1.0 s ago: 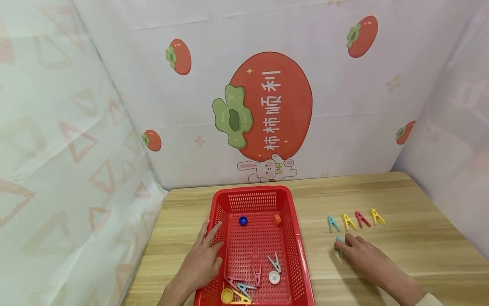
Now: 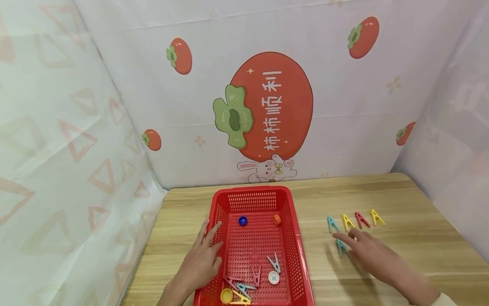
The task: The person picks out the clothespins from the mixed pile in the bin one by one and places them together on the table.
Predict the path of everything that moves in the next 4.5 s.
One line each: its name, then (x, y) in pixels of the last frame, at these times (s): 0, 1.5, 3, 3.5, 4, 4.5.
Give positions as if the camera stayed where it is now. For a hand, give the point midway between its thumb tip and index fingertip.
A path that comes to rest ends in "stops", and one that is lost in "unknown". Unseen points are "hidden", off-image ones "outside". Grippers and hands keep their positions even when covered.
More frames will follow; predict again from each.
right hand: (342, 247) (263, 240) (244, 280) (247, 281) (250, 279) (250, 276)

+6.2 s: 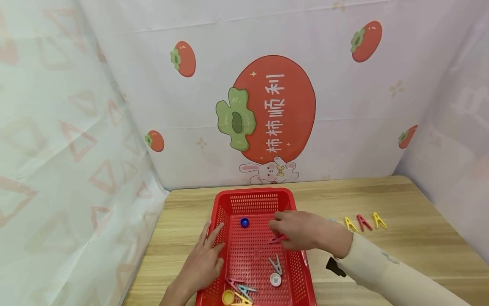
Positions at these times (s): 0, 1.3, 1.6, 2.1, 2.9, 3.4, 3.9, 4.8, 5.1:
red clothespin: (277, 239) (335, 225) (352, 225) (361, 234) (359, 244) stops
right hand: (281, 243) (338, 234) (354, 234) (363, 239) (361, 248) (361, 251) (363, 248) (357, 233) (346, 226)

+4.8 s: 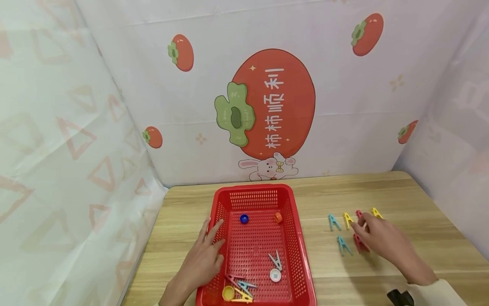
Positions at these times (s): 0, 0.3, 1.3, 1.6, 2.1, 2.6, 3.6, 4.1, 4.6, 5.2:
pink clothespin: (233, 280) (233, 280) (233, 280) (233, 280) (233, 280) (233, 280) (233, 280) hidden hidden (241, 256)
yellow clothespin: (242, 297) (242, 297) (242, 297) (242, 297) (242, 297) (242, 297) (242, 297) (242, 297) (245, 281) (248, 263)
right hand: (357, 229) (347, 222) (298, 216) (285, 217) (265, 229) (249, 248) (237, 282) (241, 295) unknown

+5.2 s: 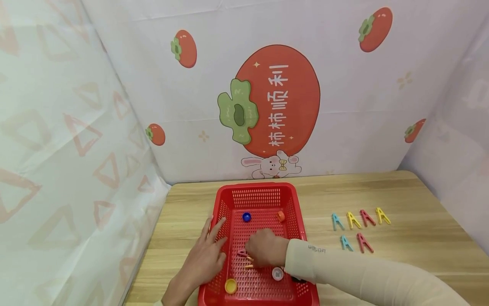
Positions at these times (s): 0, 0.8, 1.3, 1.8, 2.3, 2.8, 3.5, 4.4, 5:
light blue clothespin: hidden hidden hidden hidden (263, 224) (277, 211) (299, 204) (334, 203) (352, 210)

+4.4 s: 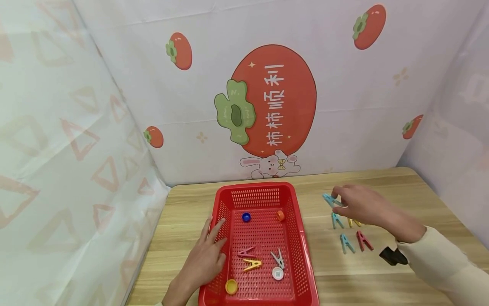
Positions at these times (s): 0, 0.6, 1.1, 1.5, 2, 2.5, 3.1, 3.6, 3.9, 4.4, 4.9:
light blue clothespin: (332, 201) (350, 208) (366, 215) (376, 224) (380, 232) (378, 236) stops
right hand: (336, 209) (354, 214) (371, 221) (381, 231) (383, 241) (382, 246) (383, 244) (385, 236) (386, 231) (373, 220) (345, 209)

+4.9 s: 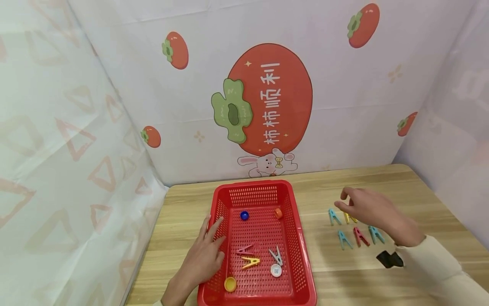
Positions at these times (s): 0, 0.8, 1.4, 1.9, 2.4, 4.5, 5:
pink clothespin: (244, 250) (244, 250) (244, 250) (244, 250) (244, 250) hidden (249, 229)
right hand: (342, 206) (303, 204) (278, 211) (258, 220) (247, 230) unknown

